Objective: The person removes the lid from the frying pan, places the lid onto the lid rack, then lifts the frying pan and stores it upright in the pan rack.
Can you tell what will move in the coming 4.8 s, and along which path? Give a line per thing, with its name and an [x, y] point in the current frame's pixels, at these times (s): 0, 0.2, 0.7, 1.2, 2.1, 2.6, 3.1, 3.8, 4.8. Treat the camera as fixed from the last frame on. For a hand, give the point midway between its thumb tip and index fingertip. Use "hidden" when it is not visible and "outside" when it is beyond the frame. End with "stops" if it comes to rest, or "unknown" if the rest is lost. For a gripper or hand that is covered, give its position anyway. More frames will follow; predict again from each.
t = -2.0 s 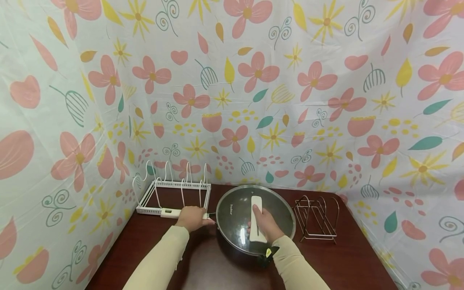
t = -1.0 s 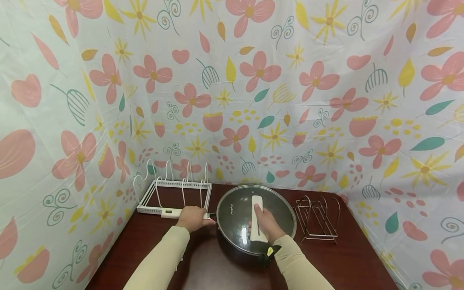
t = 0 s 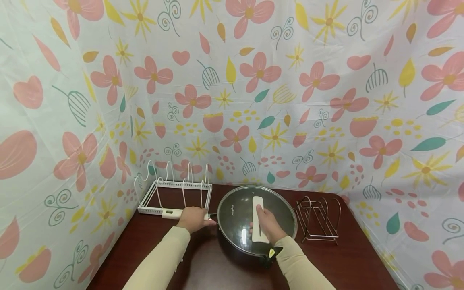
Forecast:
glass lid with white handle: [257, 220] [258, 219] [258, 218] [260, 214] [271, 204] [284, 196] [299, 189] [323, 183] [360, 178]
right hand: [264, 208] [265, 208] [266, 206] [268, 202] [278, 192] [290, 184] [303, 175] [323, 172] [350, 169]

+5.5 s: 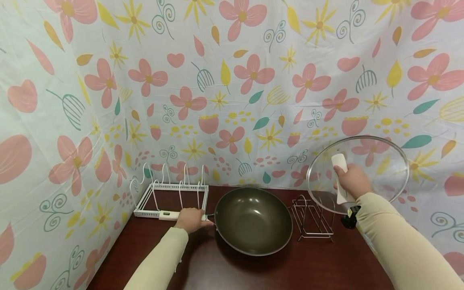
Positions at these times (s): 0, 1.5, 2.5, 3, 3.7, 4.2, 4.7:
glass lid with white handle: [357, 176] [345, 189] [342, 194] [340, 196] [338, 197] stops
right hand: [345, 170] [335, 184] [332, 189] [331, 191] [330, 193] stops

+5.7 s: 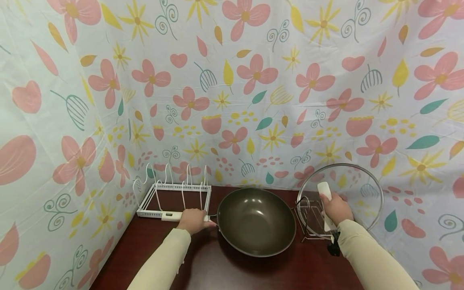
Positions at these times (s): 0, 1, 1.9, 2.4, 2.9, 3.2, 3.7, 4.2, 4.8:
left hand: [216, 224] [216, 223] [211, 221] [198, 222] [197, 222] [197, 222] [197, 223] [196, 226] [196, 227]

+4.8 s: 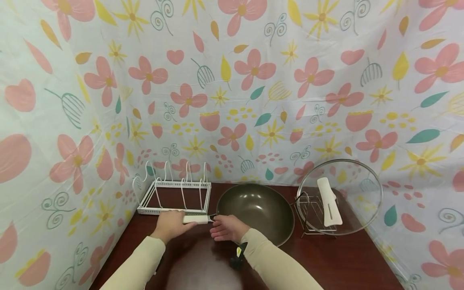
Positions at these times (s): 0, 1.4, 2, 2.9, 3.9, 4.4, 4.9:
dark frying pan with white handle: [255, 216] [255, 215] [257, 211] [258, 204] [258, 198] [256, 196] [255, 196]
left hand: [196, 224] [197, 226] [200, 225] [205, 224] [218, 231] [225, 237] [234, 243]
right hand: [221, 222] [210, 223] [214, 221] [221, 219] [231, 221] [238, 226] [244, 229]

